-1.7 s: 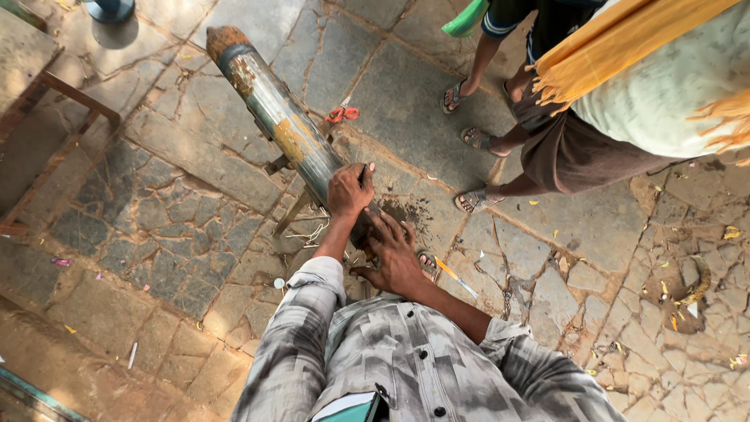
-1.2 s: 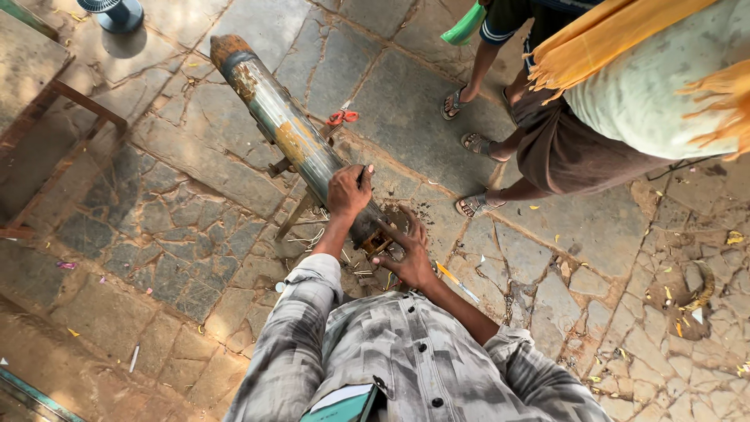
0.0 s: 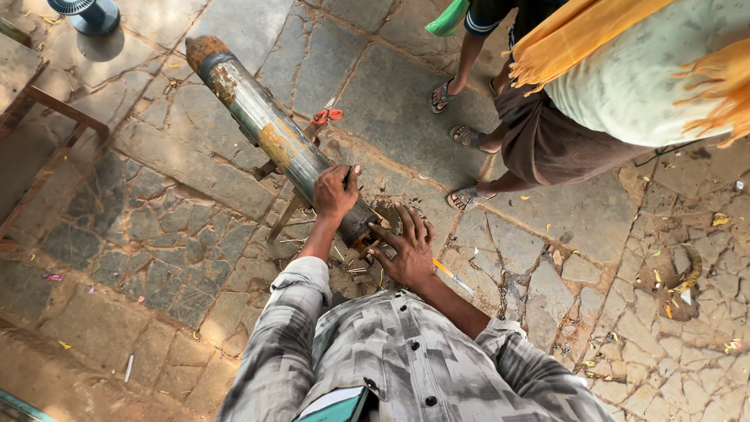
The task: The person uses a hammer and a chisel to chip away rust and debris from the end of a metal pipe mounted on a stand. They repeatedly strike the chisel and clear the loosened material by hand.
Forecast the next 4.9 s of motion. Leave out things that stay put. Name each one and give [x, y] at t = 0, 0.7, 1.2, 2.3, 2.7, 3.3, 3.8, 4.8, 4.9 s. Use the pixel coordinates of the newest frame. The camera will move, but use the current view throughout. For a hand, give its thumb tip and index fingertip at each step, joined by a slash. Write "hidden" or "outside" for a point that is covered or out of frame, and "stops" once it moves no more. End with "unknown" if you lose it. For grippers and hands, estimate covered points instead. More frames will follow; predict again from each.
small dark flat scraper: [348, 178] [346, 180] [371, 216] [355, 188] [353, 191] [354, 189] [352, 188] [359, 184] [359, 184]
left hand: [354, 171]/[348, 179] [355, 169]/[348, 180] [353, 197]/[381, 213] [363, 180]/[357, 177] [361, 180]/[356, 179] [362, 179]/[355, 178] [358, 183]/[355, 182] [364, 175]/[359, 177] [365, 175]/[359, 176]
right hand: [369, 254]/[372, 228] [373, 258]/[375, 239] [389, 233]/[392, 201] [371, 258]/[373, 227] [370, 255]/[375, 227] [359, 274]/[357, 241] [378, 251]/[382, 222] [356, 275]/[357, 243] [353, 273]/[354, 241]

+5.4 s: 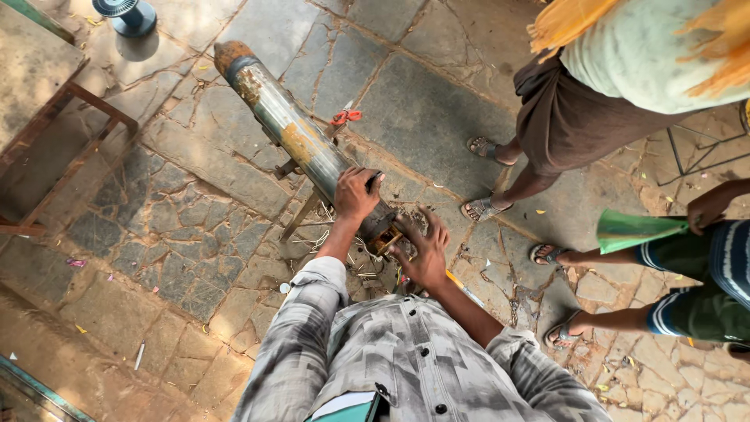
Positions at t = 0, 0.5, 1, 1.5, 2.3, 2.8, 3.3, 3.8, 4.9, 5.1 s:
rusty metal cylinder (pump motor): [301, 142] [306, 142] [309, 142] [319, 131] [320, 134] [307, 138] [308, 136] [294, 145] [309, 129] [303, 127]
small dark flat scraper: [370, 184] [368, 183] [364, 188] [367, 187] [365, 190] [353, 194] [387, 192] [360, 220] [380, 201] [379, 210]
left hand: [379, 175]/[374, 173] [379, 177]/[374, 173] [375, 177]/[369, 177] [380, 178]/[375, 179] [382, 181]/[372, 184] [367, 183]/[360, 186] [343, 184]/[392, 186] [344, 210]/[386, 219] [348, 196]/[385, 194] [342, 198]/[380, 195]
right hand: [387, 250]/[398, 218] [387, 245]/[384, 218] [395, 239]/[394, 216] [410, 229]/[398, 217] [420, 235]/[400, 232] [414, 225]/[408, 228] [435, 211]/[437, 201] [397, 234]/[389, 222] [443, 211]/[434, 203] [433, 208]/[434, 213]

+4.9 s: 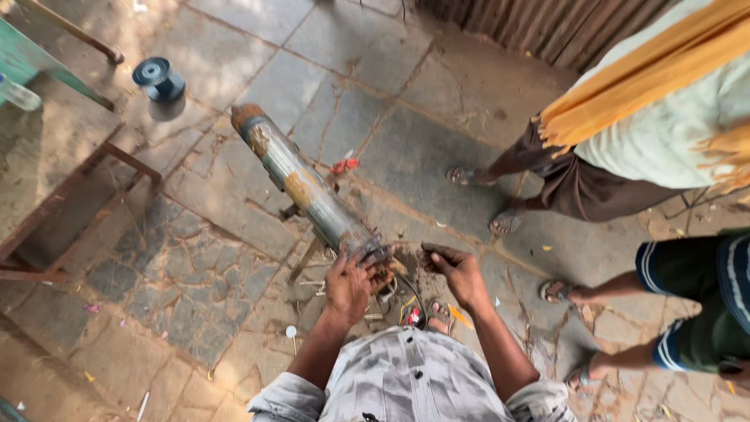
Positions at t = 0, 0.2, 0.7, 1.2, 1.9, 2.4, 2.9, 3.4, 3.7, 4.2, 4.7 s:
rusty metal cylinder (pump motor): [304, 189] [299, 189] [300, 185] [297, 174] [293, 176] [293, 190] [303, 195] [298, 200] [299, 205] [312, 203] [297, 187]
small dark flat scraper: [370, 252] [369, 261] [384, 291] [378, 288] [378, 303] [359, 270] [344, 263] [353, 256] [378, 225] [329, 237] [289, 253]
left hand: [340, 249]/[376, 245] [334, 251]/[371, 247] [373, 280]/[390, 279] [353, 275]/[376, 273] [358, 279]/[376, 277] [340, 269]/[360, 262] [328, 253]/[348, 254] [337, 247]/[359, 245] [361, 223]/[370, 216] [333, 238]/[336, 231] [277, 245]/[296, 246]
right hand: [434, 259]/[427, 250] [426, 256]/[427, 260] [427, 261]/[425, 265] [414, 291]/[402, 275] [391, 304]/[386, 293] [451, 278]/[447, 274] [488, 278]/[486, 272] [517, 291]/[511, 288] [516, 277]/[509, 269] [506, 264]/[500, 267] [614, 242]/[568, 253]

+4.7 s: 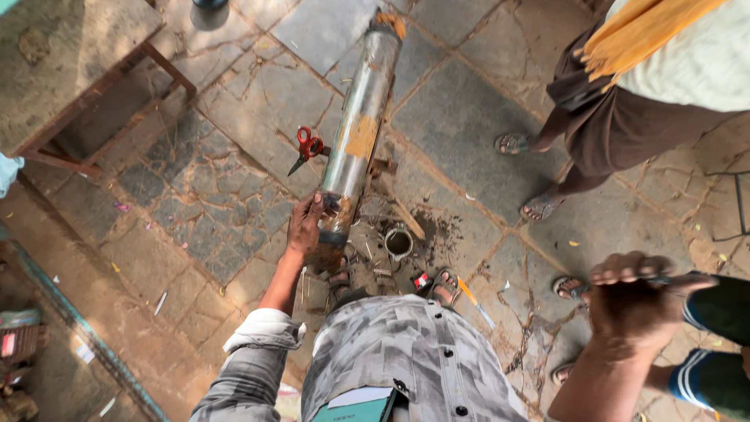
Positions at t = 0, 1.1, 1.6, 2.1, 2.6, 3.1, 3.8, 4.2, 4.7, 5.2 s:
rusty metal cylinder (pump motor): [357, 137] [361, 121] [371, 134] [380, 115] [380, 115] [372, 76] [349, 96] [335, 109] [365, 122] [379, 112]
small dark flat scraper: [328, 205] [411, 258] [412, 250] [413, 243] [405, 198] [376, 86] hidden hidden [390, 160] [399, 167]
left hand: [319, 193]/[335, 198] [421, 265]/[418, 252] [428, 274]/[408, 271] [398, 234]/[409, 238] [412, 209]/[407, 213] [388, 90]/[383, 91] [404, 93]/[402, 98] [399, 132]/[400, 142] [410, 150]/[399, 148] [411, 160]/[396, 165]
right hand: [699, 284]/[641, 282] [538, 257]/[524, 248] [547, 242]/[536, 246] [429, 250]/[433, 225] [433, 248]/[449, 228] [385, 287]/[390, 290] [380, 269]/[383, 270] [444, 280]/[445, 286] [433, 229]/[432, 228] [373, 257]/[383, 229]

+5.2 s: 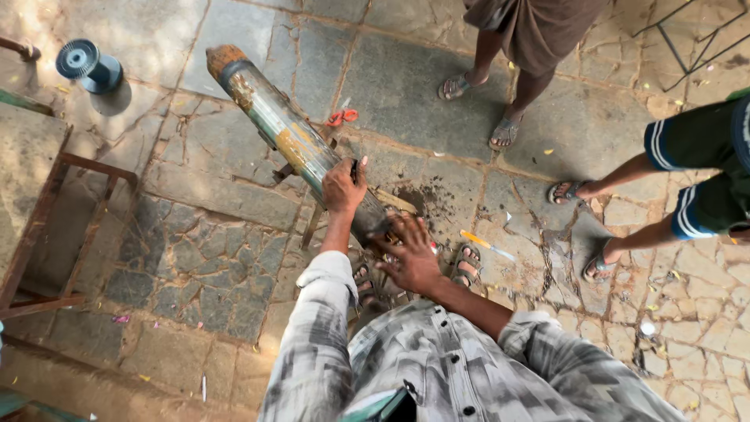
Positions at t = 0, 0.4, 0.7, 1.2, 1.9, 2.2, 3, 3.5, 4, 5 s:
rusty metal cylinder (pump motor): [299, 144] [300, 146] [293, 149] [299, 155] [304, 146] [308, 145] [332, 127] [339, 125] [337, 127] [303, 151]
right hand: [375, 265]/[370, 235] [373, 264]/[369, 235] [389, 249]/[388, 221] [387, 257]/[382, 229] [391, 246]/[394, 221] [393, 247]/[391, 223] [393, 261]/[394, 234] [401, 249]/[391, 249] [397, 249]/[396, 231] [390, 267]/[394, 226]

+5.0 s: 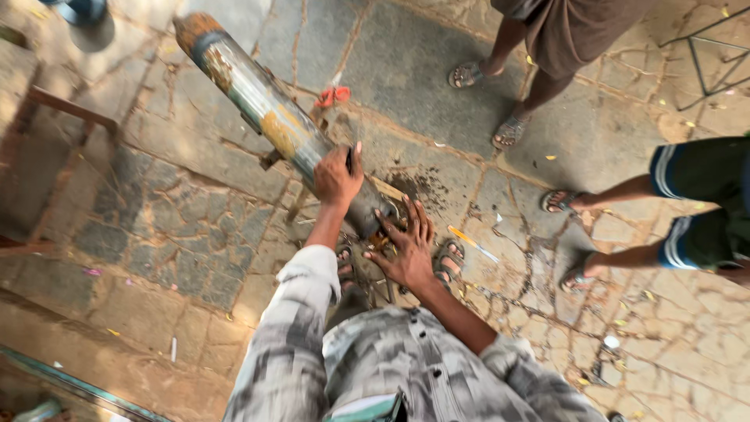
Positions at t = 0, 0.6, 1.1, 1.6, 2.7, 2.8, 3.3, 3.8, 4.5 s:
rusty metal cylinder (pump motor): [285, 132] [282, 134] [282, 134] [277, 134] [286, 130] [282, 133] [286, 131] [296, 129] [303, 122]
right hand: [366, 263]/[378, 221] [366, 261]/[364, 231] [359, 238]/[401, 194] [381, 210]/[440, 194] [360, 271]/[362, 233] [362, 264]/[364, 228] [355, 275]/[358, 231] [379, 253]/[387, 213] [366, 273]/[378, 223]

